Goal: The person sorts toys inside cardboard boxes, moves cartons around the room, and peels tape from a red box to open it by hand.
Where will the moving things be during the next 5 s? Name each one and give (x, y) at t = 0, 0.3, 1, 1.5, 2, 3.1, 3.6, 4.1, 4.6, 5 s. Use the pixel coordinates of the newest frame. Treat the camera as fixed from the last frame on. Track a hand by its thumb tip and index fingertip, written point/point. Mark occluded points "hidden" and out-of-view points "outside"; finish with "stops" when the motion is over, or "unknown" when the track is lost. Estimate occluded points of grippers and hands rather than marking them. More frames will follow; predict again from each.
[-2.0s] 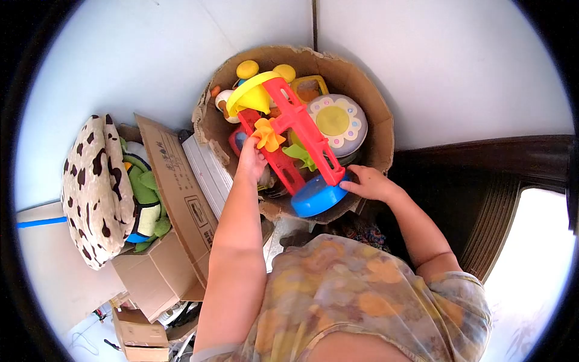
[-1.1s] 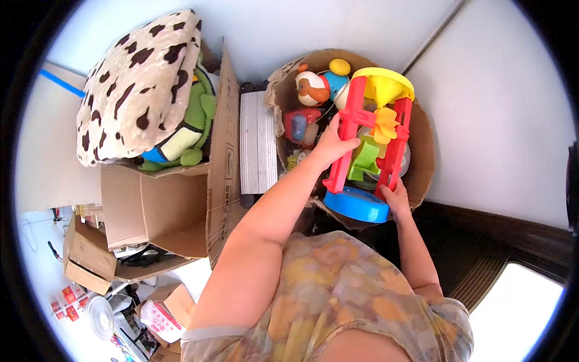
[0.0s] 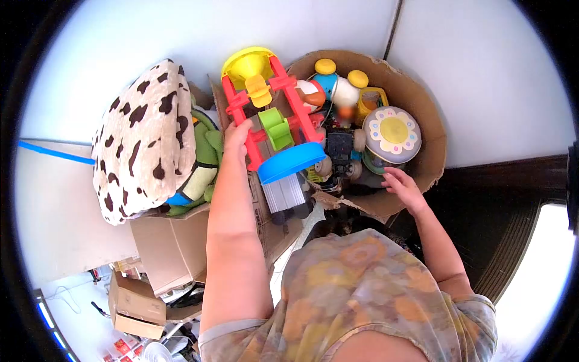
colorful plastic sand wheel toy: (270, 118) (264, 113) (257, 120) (258, 120) (263, 113) (260, 119) stops
left hand: (251, 123)/(249, 118) (247, 114)/(240, 111) (250, 111)/(225, 102) (249, 117)/(228, 106) (286, 158)/(271, 139) (339, 220)/(343, 197) (356, 217)/(354, 204) (357, 209)/(355, 204) (355, 211)/(354, 205) (356, 213)/(355, 205)
right hand: (388, 175)/(385, 170) (392, 182)/(387, 179) (395, 181)/(391, 180) (397, 180)/(392, 178) (396, 162)/(394, 161) (394, 150)/(392, 154) (445, 176)/(446, 171) (388, 194)/(380, 196) (388, 230)/(384, 232) (376, 183)/(378, 185)

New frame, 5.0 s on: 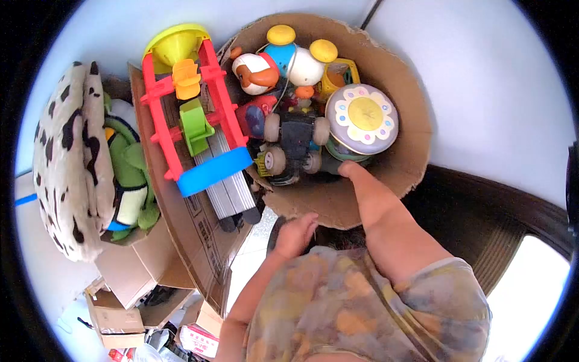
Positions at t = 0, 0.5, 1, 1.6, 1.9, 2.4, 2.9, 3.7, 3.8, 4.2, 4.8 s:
grey fabric bag with black straps: (332, 167) (337, 168) (340, 168) (370, 163) (426, 146) (435, 135) (439, 134) (281, 141) (265, 140) (256, 152) (281, 183)
large rounded cardboard box with torn edges: (324, 119) (317, 108) (329, 125) (319, 163) (311, 169) (333, 179) stops
left hand: (315, 226)/(314, 216) (314, 228)/(316, 216) (314, 225)/(315, 216) (314, 224)/(314, 216) (313, 227)/(314, 216) (308, 234)/(312, 220) (308, 234)/(313, 215) (243, 173)/(235, 148) (231, 174)/(231, 158) (207, 184)/(222, 164) (177, 170)/(183, 163)
right hand: (340, 172)/(342, 173) (337, 162)/(338, 164) (351, 158)/(351, 166) (393, 146)/(394, 146) (455, 133)/(444, 132) (473, 143)/(464, 133) (489, 143)/(477, 126) (350, 115)/(321, 104) (301, 175)/(305, 93) (285, 152)/(283, 99) (314, 119)/(305, 101)

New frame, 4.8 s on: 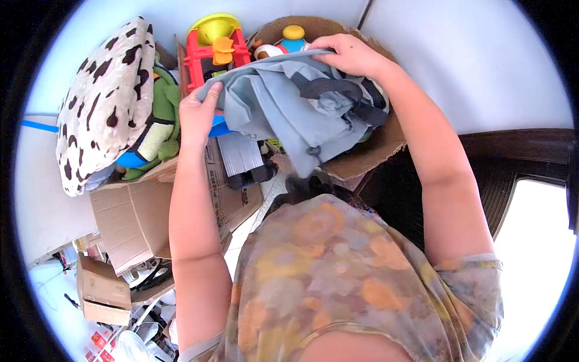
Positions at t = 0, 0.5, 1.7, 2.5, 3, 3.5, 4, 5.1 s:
grey fabric bag with black straps: (291, 104) (292, 87) (307, 62) (299, 64) (297, 70) (292, 86) (303, 103) (181, 44)
left hand: (219, 83)/(221, 86) (226, 85)/(226, 82) (223, 95)/(232, 94) (219, 89)/(230, 90) (302, 96)/(303, 87) (278, 81)/(280, 72) (273, 79)/(269, 66) (168, 58)/(160, 52)
right hand: (316, 58)/(310, 51) (321, 47)/(314, 51) (383, 70)/(372, 70) (379, 70)/(371, 71) (329, 106)/(334, 77) (315, 146)/(304, 109) (334, 120)/(334, 97) (285, 117)/(292, 84)

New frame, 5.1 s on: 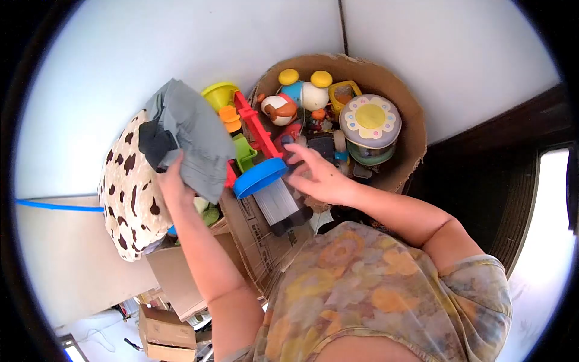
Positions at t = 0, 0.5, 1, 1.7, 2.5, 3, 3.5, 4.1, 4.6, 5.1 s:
grey fabric bag with black straps: (188, 136) (210, 132) stops
large rounded cardboard box with torn edges: (337, 131) (337, 131) (337, 131) (337, 131) (337, 131) (340, 134) (339, 131) (340, 119) (338, 127) (336, 129)
left hand: (182, 153)/(174, 145) (198, 143)/(181, 131) (197, 137)/(172, 130) (257, 176)/(249, 151) (340, 208)/(342, 218) (355, 196)/(361, 204) (344, 188)/(348, 187) (336, 166)/(344, 167) (350, 196)/(357, 197) (350, 199)/(355, 202)
right hand: (292, 182)/(290, 148) (391, 159)/(391, 152) (393, 153)/(396, 146) (380, 132)/(379, 132) (385, 140)/(386, 136) (424, 170)/(421, 168) (377, 174)/(370, 179) (367, 164)/(359, 164) (381, 176)/(369, 185) (361, 215)/(365, 223)

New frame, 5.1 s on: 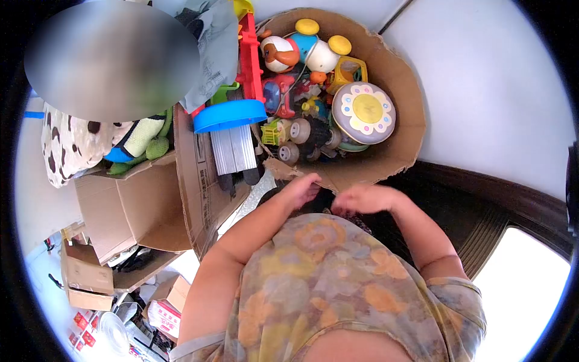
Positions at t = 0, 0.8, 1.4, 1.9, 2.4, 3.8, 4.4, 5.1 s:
large rounded cardboard box with torn edges: (337, 101) (325, 99) (323, 105) (324, 101) (326, 105) (340, 100) (339, 108) (337, 97)
black toy truck with grey wheels: (309, 139) (296, 144) (297, 146) (309, 138) (312, 155) (320, 152) stops
left hand: (320, 177)/(321, 181) (318, 182)/(318, 185) (318, 182)/(319, 185) (318, 180)/(319, 183) (317, 178)/(315, 187) (314, 152)/(320, 154) (315, 175)/(321, 177) (310, 177)/(316, 175)
right hand: (337, 204)/(335, 212) (308, 138)/(290, 129) (296, 136)/(285, 135) (293, 147)/(289, 140) (311, 145)/(307, 141) (351, 156)/(344, 149) (356, 168)/(348, 177) (348, 137)/(338, 129)

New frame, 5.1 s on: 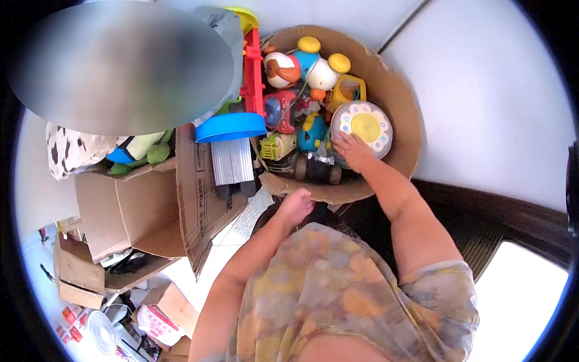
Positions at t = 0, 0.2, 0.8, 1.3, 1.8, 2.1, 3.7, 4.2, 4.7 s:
large rounded cardboard box with torn edges: (335, 115) (335, 115) (318, 124) stops
left hand: (305, 192)/(311, 191) (310, 192)/(316, 193) (284, 208)/(288, 208) (244, 256)/(245, 257) (235, 273)/(236, 274) (216, 280)/(219, 279) unknown
right hand: (344, 154)/(335, 146) (341, 156)/(333, 146) (342, 162)/(338, 156) (304, 210)/(307, 210) (275, 205)/(274, 201) (202, 235)/(204, 237) unknown

